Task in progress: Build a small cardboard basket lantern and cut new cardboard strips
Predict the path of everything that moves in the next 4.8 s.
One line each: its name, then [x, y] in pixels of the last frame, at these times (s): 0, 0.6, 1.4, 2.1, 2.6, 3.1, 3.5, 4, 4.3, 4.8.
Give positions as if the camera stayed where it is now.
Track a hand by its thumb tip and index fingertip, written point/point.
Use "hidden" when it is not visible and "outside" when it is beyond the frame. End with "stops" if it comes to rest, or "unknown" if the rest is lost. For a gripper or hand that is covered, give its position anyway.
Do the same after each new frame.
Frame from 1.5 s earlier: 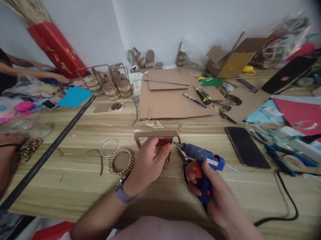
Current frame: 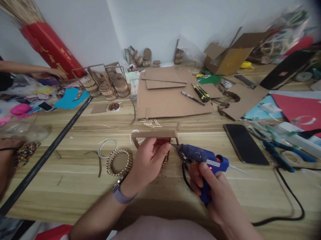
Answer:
blue hot glue gun: [203, 160] [205, 160] [206, 157] [206, 157] [206, 158] [207, 160] [207, 160] [211, 164] stops
right hand: [198, 160]/[198, 177] [196, 161]/[199, 179] [201, 161]/[195, 170] [199, 160]/[195, 172] [198, 161]/[196, 176] [197, 163]/[198, 181] [197, 163]/[201, 186] [200, 166]/[195, 181] [201, 167]/[193, 175] [201, 166]/[193, 176]

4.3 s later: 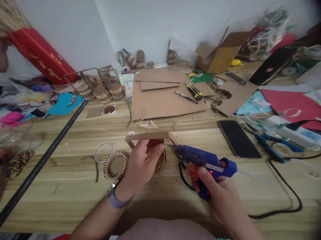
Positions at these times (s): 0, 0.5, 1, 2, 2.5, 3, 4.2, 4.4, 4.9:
blue hot glue gun: [205, 161] [204, 160] [203, 159] [204, 162] [205, 162] [204, 163] [206, 139] [202, 135] [197, 134]
U-shaped cardboard strip handle: [147, 135] [147, 135] [147, 135] [149, 138] [150, 138] [150, 137] [152, 137] stops
left hand: [163, 143]/[162, 138] [163, 144]/[162, 137] [163, 143]/[163, 138] [164, 144]/[165, 139] [164, 144]/[165, 139] [165, 144]/[165, 140] [167, 145]/[169, 141] stops
right hand: [195, 164]/[188, 173] [194, 163]/[188, 174] [193, 162]/[190, 176] [193, 165]/[196, 184] [192, 165]/[199, 188] [192, 166]/[194, 181] [205, 154]/[202, 147] [202, 144]/[199, 143] [182, 148]/[179, 143]

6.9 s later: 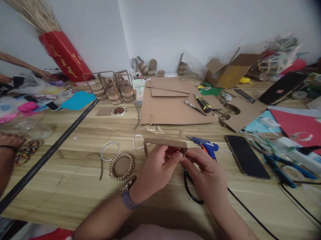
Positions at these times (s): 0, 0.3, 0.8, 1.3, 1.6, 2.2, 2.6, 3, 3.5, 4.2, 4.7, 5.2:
U-shaped cardboard strip handle: [166, 143] [166, 143] [164, 148] [163, 147] [163, 147] [163, 147] [162, 147] [162, 148] [164, 139] [165, 137] [164, 137] [163, 135]
left hand: [181, 152]/[183, 148] [182, 153]/[183, 147] [181, 153]/[184, 149] [180, 151]/[185, 152] [181, 152]/[184, 150] [181, 152]/[184, 151] [182, 152]/[184, 151] [182, 151]/[185, 150] [181, 156]/[187, 157] [180, 154]/[186, 156] [178, 151]/[186, 153] [178, 150]/[183, 151]
right hand: [181, 157]/[177, 152] [181, 155]/[176, 152] [178, 155]/[175, 153] [176, 154]/[173, 154] [176, 155]/[173, 155] [175, 155]/[174, 156] [174, 155]/[173, 156] [174, 154]/[173, 156] [175, 158]/[175, 159] [175, 158]/[174, 155] [175, 156]/[173, 153] [174, 155]/[172, 153]

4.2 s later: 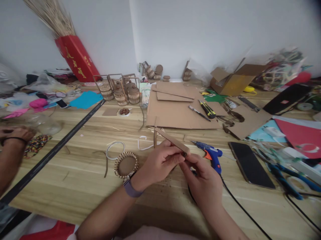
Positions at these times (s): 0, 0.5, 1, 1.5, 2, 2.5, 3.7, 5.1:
U-shaped cardboard strip handle: [172, 139] [171, 139] [170, 137] [175, 138] [176, 138] [175, 138] [178, 139] [185, 140]
left hand: [186, 156]/[193, 158] [185, 153]/[192, 155] [184, 152]/[189, 153] [153, 148]/[157, 144] [173, 156]/[177, 154] [187, 152]/[190, 160] [190, 155]/[190, 166] [169, 129]/[168, 147]
right hand: [181, 159]/[180, 157] [181, 158]/[179, 155] [180, 157]/[177, 155] [185, 152]/[184, 150] [186, 155]/[181, 152] [181, 159]/[186, 166] [179, 166]/[186, 168] [194, 154]/[187, 155]

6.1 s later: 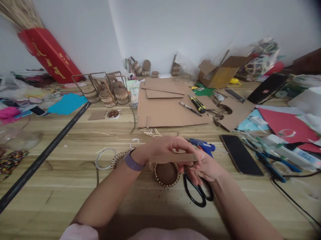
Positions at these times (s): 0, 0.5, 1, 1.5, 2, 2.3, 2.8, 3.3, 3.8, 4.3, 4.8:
U-shaped cardboard strip handle: [174, 158] [173, 158] [172, 159] [172, 159] [174, 148] [172, 153] [170, 153] [171, 154] [172, 154] stops
left hand: [197, 161]/[199, 170] [203, 167]/[200, 170] [202, 165]/[199, 170] [203, 160]/[198, 170] [175, 137]/[172, 140] [166, 184]/[173, 184] [190, 164]/[192, 161] [191, 165]/[195, 164] [190, 165]/[196, 163] [192, 165]/[197, 163] [192, 166]/[196, 166]
right hand: [189, 166]/[182, 169] [188, 170]/[182, 170] [191, 170]/[181, 170] [190, 170]/[182, 168] [188, 163]/[181, 163] [183, 162]/[178, 160] [188, 163]/[185, 156] stops

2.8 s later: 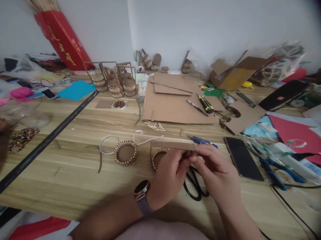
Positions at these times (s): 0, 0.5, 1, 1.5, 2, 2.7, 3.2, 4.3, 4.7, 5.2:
U-shaped cardboard strip handle: [174, 145] [175, 146] [175, 147] [175, 148] [175, 149] [175, 152] [174, 155] [175, 154] stops
left hand: [193, 157]/[194, 155] [194, 158]/[198, 158] [193, 158]/[198, 157] [194, 158]/[200, 158] [194, 159]/[198, 161] [193, 163]/[196, 156] [192, 165]/[200, 160] [191, 166]/[194, 169] [192, 166]/[192, 173] [190, 168]/[191, 173]
right hand: [191, 156]/[188, 150] [191, 156]/[188, 149] [191, 157]/[189, 150] [191, 157]/[189, 150] [191, 157]/[189, 150] [191, 158]/[188, 153] [190, 162]/[188, 157] [194, 160]/[185, 165] [197, 162]/[187, 168] [187, 163]/[185, 169]

